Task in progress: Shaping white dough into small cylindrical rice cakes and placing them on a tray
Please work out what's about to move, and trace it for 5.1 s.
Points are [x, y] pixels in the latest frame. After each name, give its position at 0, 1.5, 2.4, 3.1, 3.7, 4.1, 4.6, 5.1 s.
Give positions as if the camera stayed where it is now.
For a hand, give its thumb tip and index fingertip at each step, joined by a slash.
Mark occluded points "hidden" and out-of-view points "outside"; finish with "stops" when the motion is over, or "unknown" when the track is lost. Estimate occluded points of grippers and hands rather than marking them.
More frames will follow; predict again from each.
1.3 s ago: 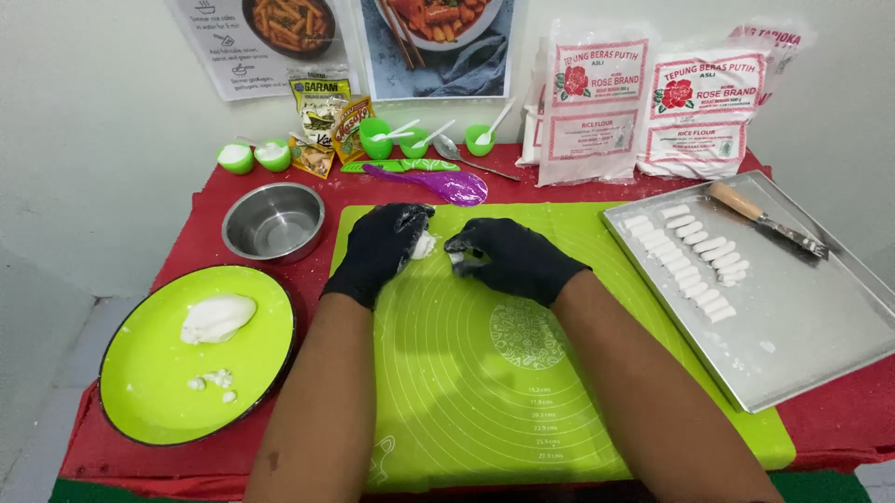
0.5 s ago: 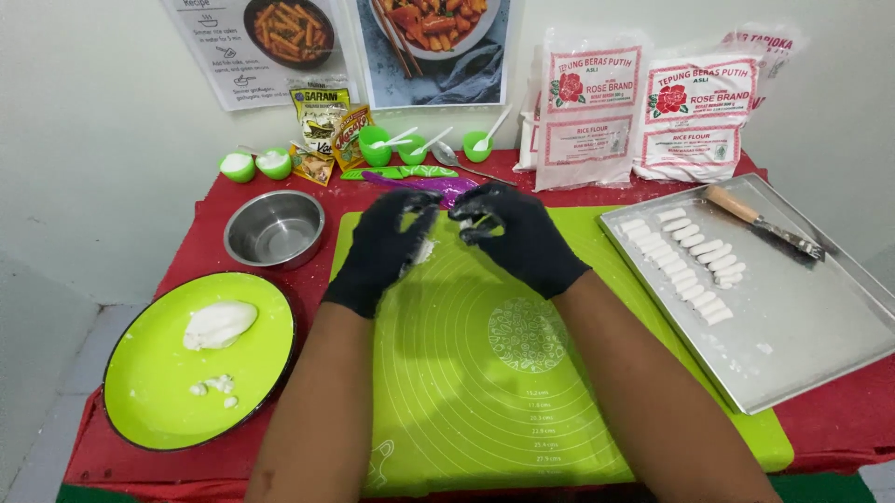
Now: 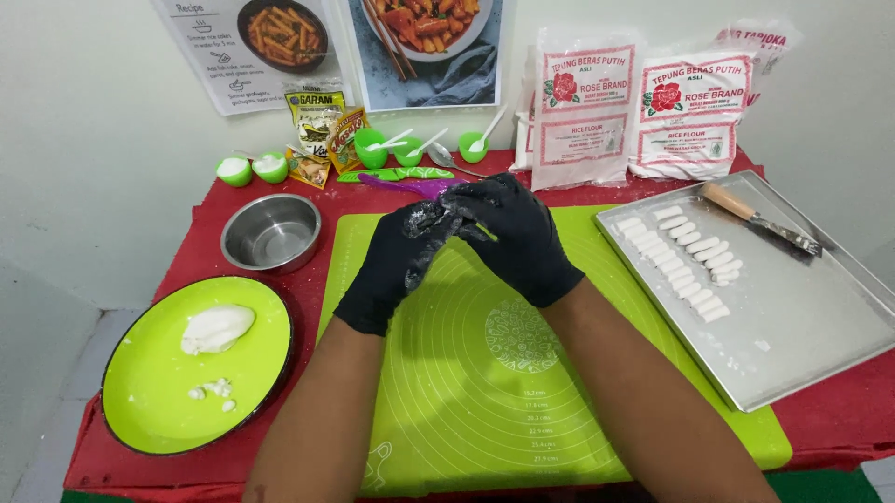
small white dough piece: hidden hidden hidden hidden [441, 217] [443, 227] [445, 238] [448, 250]
left hand: [446, 211]/[451, 216] [428, 217]/[443, 206] [443, 241]/[445, 224] [445, 232]/[447, 209] [448, 221]/[446, 209] [440, 238]/[444, 223] [450, 238]/[450, 221] [440, 260]/[440, 243]
right hand: [455, 222]/[451, 202] [442, 230]/[443, 214] [438, 240]/[434, 223] [439, 237]/[438, 215] [439, 237]/[444, 203] [437, 252]/[439, 224] [439, 245]/[440, 223] [436, 263]/[442, 240]

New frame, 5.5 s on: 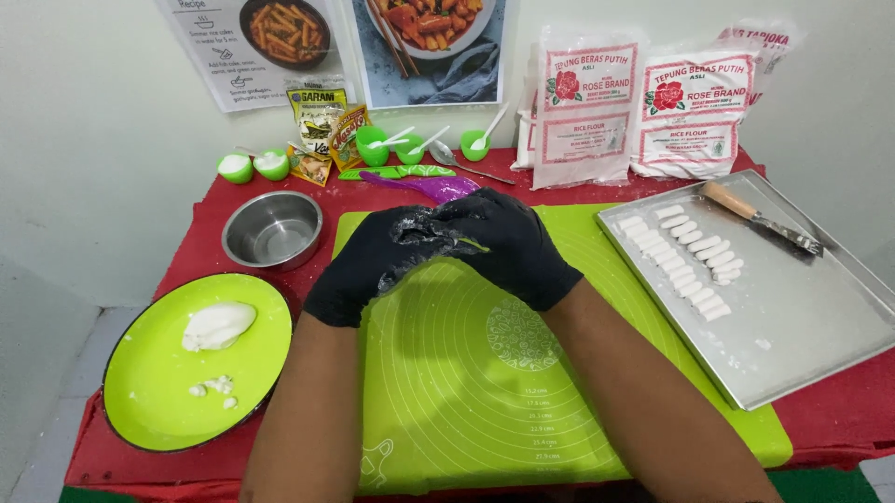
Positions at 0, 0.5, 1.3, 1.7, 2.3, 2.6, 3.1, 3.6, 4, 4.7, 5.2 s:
left hand: [427, 238]/[438, 219] [440, 247]/[442, 209] [434, 243]/[439, 219] [424, 238]/[430, 218] [448, 248]/[445, 211] [440, 234]/[438, 214] [440, 228]/[438, 209] [452, 245]/[443, 209] [444, 236]/[443, 218] [453, 239]/[451, 215] [444, 239]/[437, 203]
right hand: [438, 244]/[440, 229] [431, 240]/[430, 206] [438, 240]/[439, 221] [440, 241]/[438, 222] [441, 242]/[444, 212] [442, 235]/[437, 217] [441, 238]/[438, 208] [437, 236]/[438, 212] [437, 243]/[439, 219] [440, 243]/[440, 219] [440, 239]/[438, 227]

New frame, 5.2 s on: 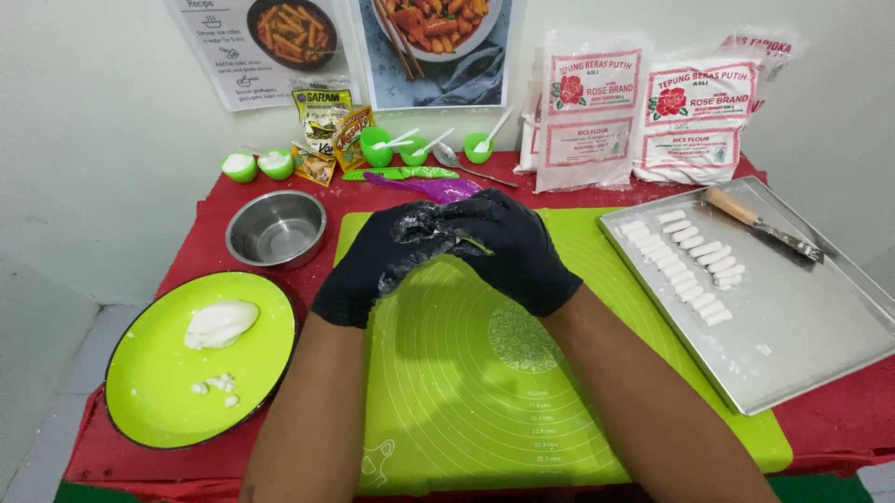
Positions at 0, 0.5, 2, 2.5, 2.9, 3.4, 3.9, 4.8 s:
small white dough piece: hidden [445, 226] [452, 215] [448, 214] [471, 281] [506, 302] [498, 308] hidden
left hand: [448, 241]/[441, 205] [455, 234]/[452, 212] [449, 216]/[445, 200] [417, 183]/[421, 181] [375, 173]/[389, 174] [370, 183]/[383, 187] [377, 189]/[386, 189] [376, 206]/[398, 200]
right hand: [444, 241]/[442, 229] [442, 237]/[443, 213] [449, 227]/[453, 191] [456, 223]/[455, 206] [482, 281]/[474, 268] [522, 298]/[496, 275] [479, 352]/[472, 263] [525, 410]/[511, 326]

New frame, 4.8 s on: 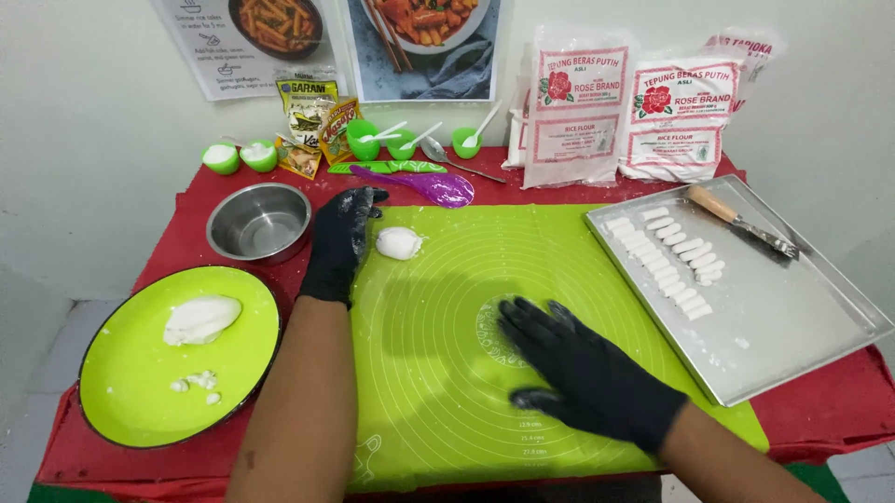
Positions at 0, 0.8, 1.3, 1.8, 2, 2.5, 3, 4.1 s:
left hand: [363, 199]/[385, 193] [378, 187]/[382, 191] [368, 201]/[389, 198] [380, 187]/[383, 189] [382, 190]/[386, 193] [384, 193]/[385, 196] [373, 201]/[392, 199] [385, 192]/[384, 194]
right hand: [512, 403]/[499, 320] [471, 365]/[461, 290] [566, 423]/[542, 352] [473, 365]/[462, 297] [439, 319]/[428, 261] [480, 371]/[467, 297] [573, 429]/[545, 363] [481, 384]/[465, 307]

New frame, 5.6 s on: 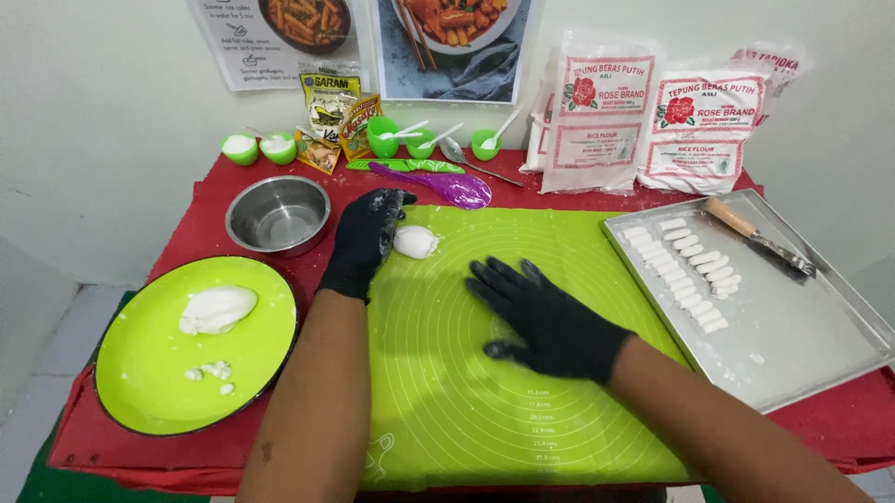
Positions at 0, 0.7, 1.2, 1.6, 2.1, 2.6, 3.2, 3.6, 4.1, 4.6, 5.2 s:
small white dough piece: hidden [560, 346] [623, 312] [673, 285] [779, 295] [756, 295] [747, 296] stops
left hand: [405, 193]/[407, 193] [394, 210]/[412, 200] [407, 189]/[405, 194] [397, 200]/[415, 202] [392, 208]/[414, 202] stops
right hand: [480, 352]/[467, 284] [597, 360]/[572, 342] [560, 351]/[540, 334] [685, 286]/[681, 252] [782, 293]/[778, 277] [765, 305]/[761, 281] [771, 300]/[768, 272] [739, 310]/[753, 275] [742, 305]/[748, 287] [751, 304]/[750, 286] [762, 307]/[765, 284]

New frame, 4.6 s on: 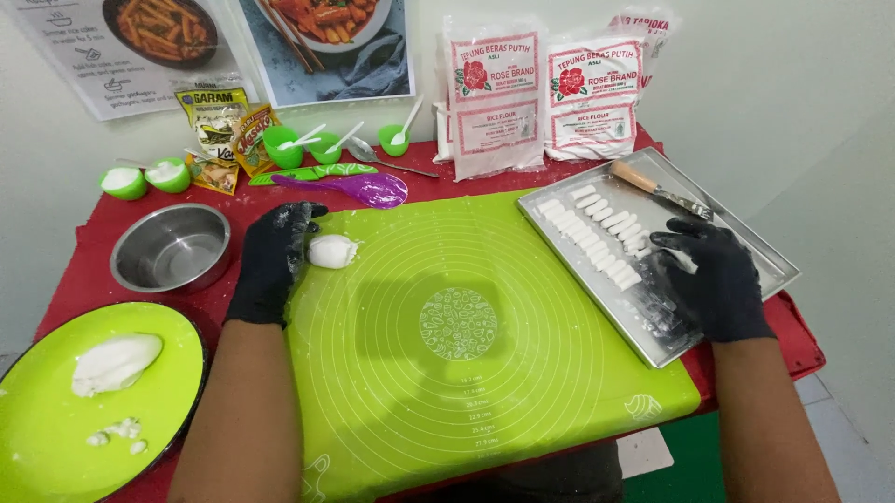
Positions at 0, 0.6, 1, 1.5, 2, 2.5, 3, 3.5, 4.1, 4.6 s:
left hand: [303, 224]/[326, 212] [301, 225]/[323, 213] [304, 229]/[323, 212] [302, 228]/[325, 213] [315, 194]/[321, 200] [334, 209]/[328, 210] [339, 213]/[331, 210] [341, 217]/[334, 207] [345, 212]/[343, 204] [358, 221]/[337, 202]
right hand: [657, 255]/[653, 239] [668, 256]/[668, 235] [669, 254]/[664, 240] [678, 244]/[671, 230] [429, 340]/[419, 310] [333, 270]/[328, 233] [341, 258]/[339, 244] [347, 241]/[343, 233] [354, 213]/[353, 199] [351, 210]/[353, 191]

